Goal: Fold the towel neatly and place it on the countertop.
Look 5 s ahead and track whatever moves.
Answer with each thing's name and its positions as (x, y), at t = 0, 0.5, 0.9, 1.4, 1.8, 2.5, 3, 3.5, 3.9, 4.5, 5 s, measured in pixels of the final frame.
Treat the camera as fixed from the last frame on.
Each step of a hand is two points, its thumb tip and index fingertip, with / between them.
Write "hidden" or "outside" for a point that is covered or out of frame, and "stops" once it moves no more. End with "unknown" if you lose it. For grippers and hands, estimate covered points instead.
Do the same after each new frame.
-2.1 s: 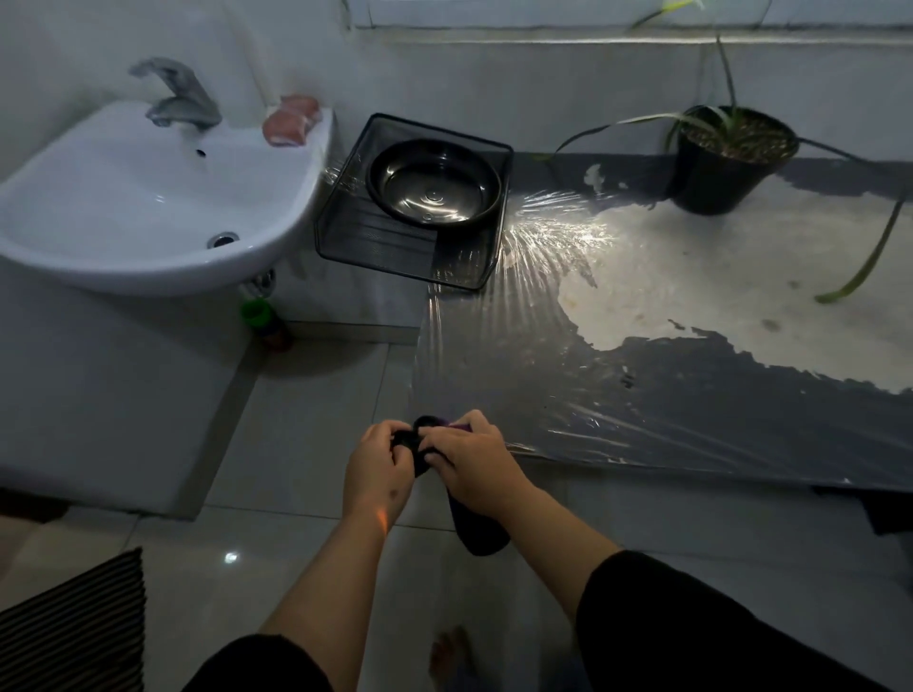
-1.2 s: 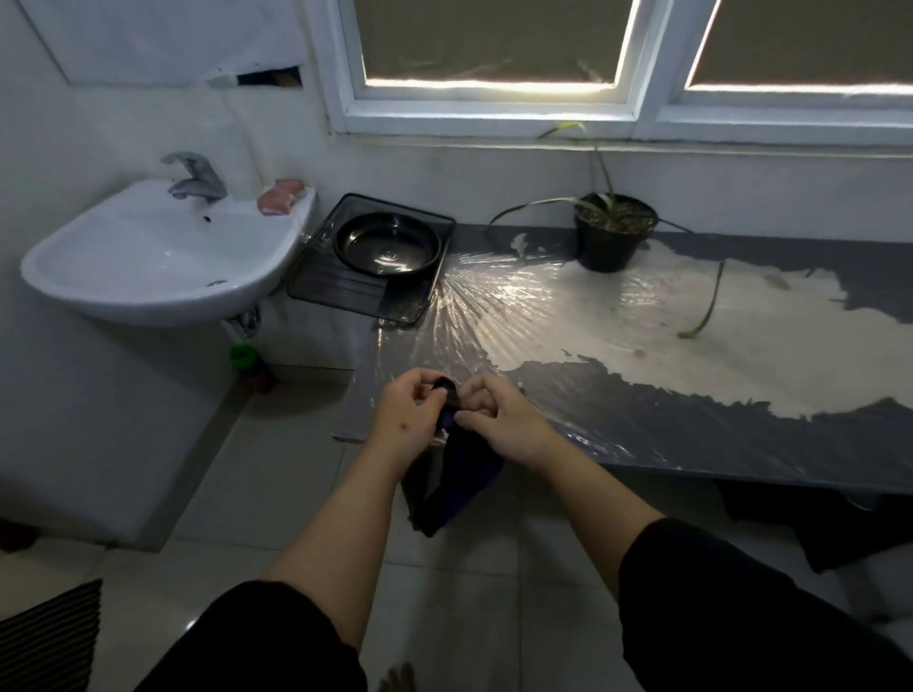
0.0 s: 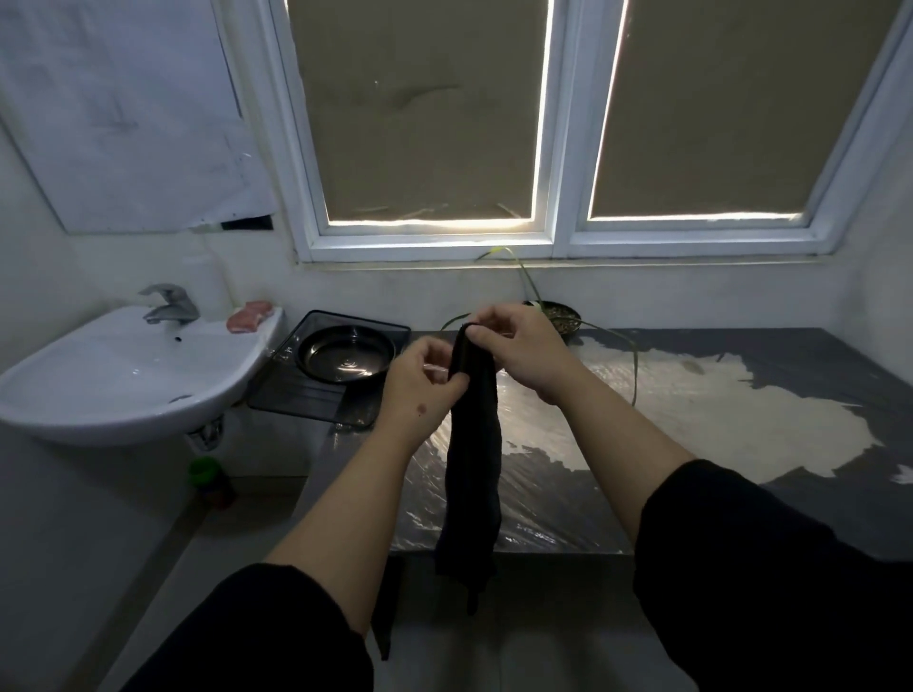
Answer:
purple and black towel: (471, 459) (504, 426) (449, 450) (460, 402) (487, 426) (443, 329) (433, 307) (426, 296) (439, 323) (453, 296) (451, 348)
left hand: (463, 374)/(458, 363) (459, 443)/(442, 447) (447, 361)/(454, 348) (452, 340)/(444, 332) (451, 375)/(451, 399) (452, 290)/(447, 275) (411, 311)/(422, 287) (414, 270)/(419, 268) (432, 308)/(428, 308) (431, 305)/(433, 310) (435, 354)/(431, 358)
right hand: (467, 328)/(465, 329) (528, 271)/(527, 279) (471, 366)/(473, 364) (473, 346)/(463, 331) (479, 317)/(473, 297) (506, 328)/(488, 362) (462, 328)/(467, 301) (457, 284)/(459, 283) (477, 319)/(473, 318) (478, 298)/(488, 292) (478, 352)/(485, 354)

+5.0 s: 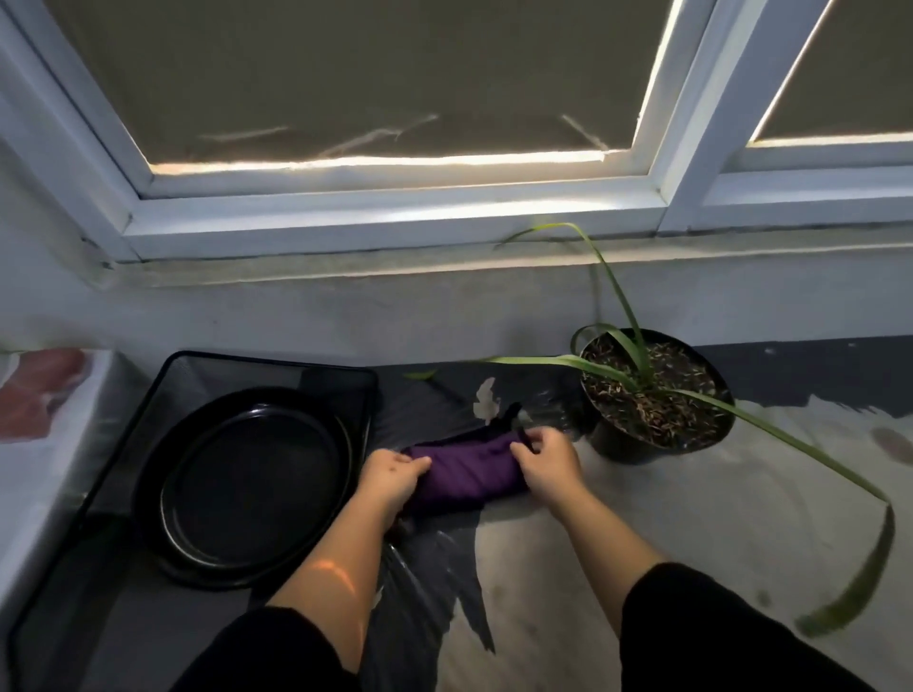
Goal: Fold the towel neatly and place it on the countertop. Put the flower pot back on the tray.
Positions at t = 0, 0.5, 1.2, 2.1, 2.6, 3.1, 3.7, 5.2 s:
purple and black towel: (466, 472) (444, 446) (462, 461) stops
round black tray: (248, 485) (248, 485) (248, 485) (362, 486) (565, 589) (589, 610) stops
black flower pot with plant: (653, 397) (653, 397) (653, 397) (653, 397) (653, 397) (653, 397) (653, 397) (654, 452)
left hand: (430, 453)/(423, 468) (391, 433)/(381, 412) (162, 535)/(118, 489) (274, 541)/(237, 481) (484, 628)/(460, 548) (547, 576)/(527, 501) (633, 413)/(600, 354) (596, 477)/(558, 400)
right hand: (511, 441)/(521, 433) (487, 414)/(498, 396) (323, 457)/(348, 415) (461, 479)/(474, 428) (693, 637)/(704, 570) (701, 578)/(735, 519) (700, 399)/(732, 356) (736, 454)/(789, 406)

